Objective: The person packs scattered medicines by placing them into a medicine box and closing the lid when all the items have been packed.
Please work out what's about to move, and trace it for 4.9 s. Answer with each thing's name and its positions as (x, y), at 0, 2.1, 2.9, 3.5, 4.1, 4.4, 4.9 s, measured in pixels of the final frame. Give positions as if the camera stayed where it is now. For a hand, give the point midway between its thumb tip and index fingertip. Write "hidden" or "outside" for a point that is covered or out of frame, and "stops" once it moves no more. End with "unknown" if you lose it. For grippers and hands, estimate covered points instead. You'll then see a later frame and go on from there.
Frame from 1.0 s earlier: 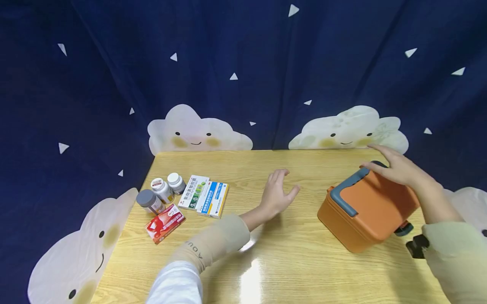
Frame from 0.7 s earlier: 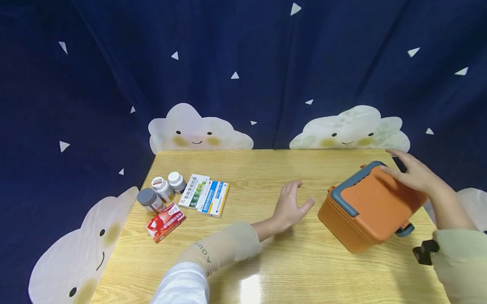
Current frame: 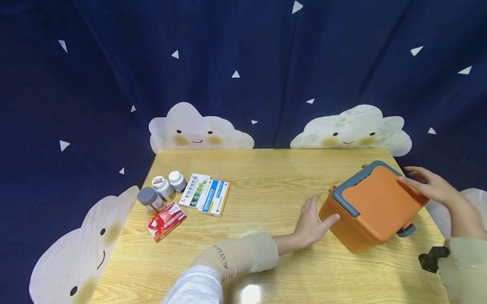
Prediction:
orange medicine box with gray handle: (372, 208) (371, 206) (363, 203) (353, 201) (341, 198) (334, 196) (325, 194)
left hand: (331, 204) (341, 204) (333, 200) (321, 195) (307, 188) (300, 186) (290, 182)
right hand: (405, 173) (403, 181) (394, 182) (385, 181) (373, 181) (367, 181) (357, 181)

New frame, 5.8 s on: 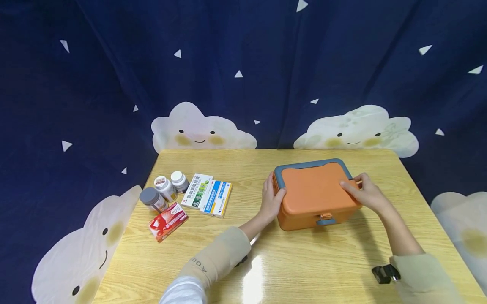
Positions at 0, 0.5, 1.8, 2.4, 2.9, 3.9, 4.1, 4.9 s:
orange medicine box with gray handle: (316, 194) (309, 194) (296, 193) (290, 193) (286, 194) stops
left hand: (280, 179) (275, 177) (263, 175) (258, 174) (254, 174) (251, 177) stops
right hand: (349, 182) (343, 183) (330, 185) (323, 186) (320, 187) (317, 189) (317, 189) (318, 184)

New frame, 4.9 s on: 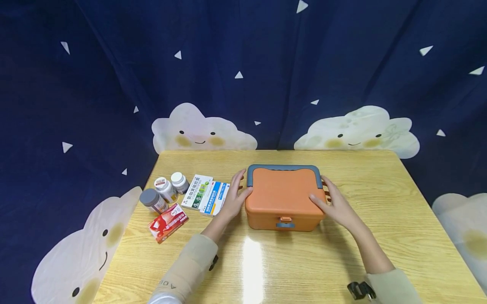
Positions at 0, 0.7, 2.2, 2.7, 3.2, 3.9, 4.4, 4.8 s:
left hand: (251, 178) (255, 193) unknown
right hand: (319, 185) (319, 197) (316, 197) (317, 193) (317, 188) (319, 177) (318, 173) (320, 172)

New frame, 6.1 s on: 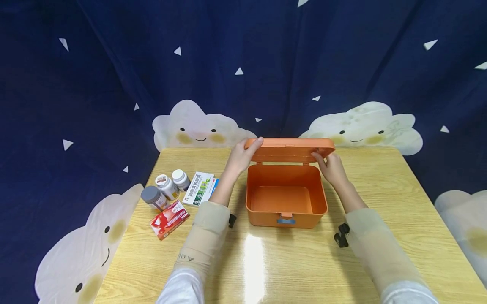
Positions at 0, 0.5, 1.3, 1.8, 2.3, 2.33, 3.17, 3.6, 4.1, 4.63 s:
orange medicine box with gray handle: (287, 187) (286, 184) (287, 180) (286, 177) (285, 176) (285, 176) (285, 181) (284, 183) stops
left hand: (259, 139) (261, 139) (257, 144) (257, 148) (257, 150) (257, 150) (254, 157) (254, 160) stops
right hand: (315, 152) (316, 150) (314, 147) (312, 148) (313, 151) (313, 151) (311, 157) (310, 160) stops

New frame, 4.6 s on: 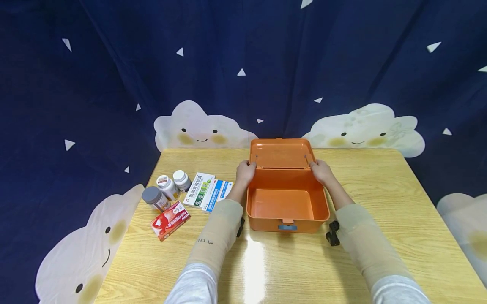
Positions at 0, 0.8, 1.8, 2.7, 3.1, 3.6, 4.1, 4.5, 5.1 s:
left hand: (255, 162) (255, 160) (255, 161) (255, 160) (253, 159) (248, 159) (243, 168) (237, 174) (229, 181)
right hand: (313, 163) (313, 161) (321, 176) (323, 188) stops

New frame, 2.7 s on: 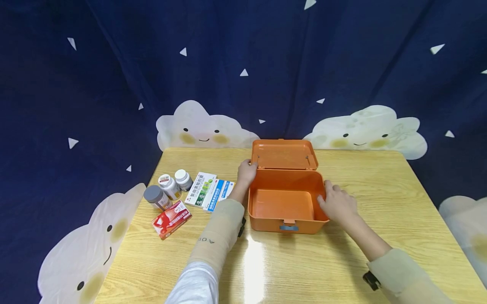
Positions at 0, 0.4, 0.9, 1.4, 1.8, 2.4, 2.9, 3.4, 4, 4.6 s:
left hand: (257, 160) (255, 159) (250, 159) (244, 168) (239, 175) (231, 181) (227, 186) (227, 188) stops

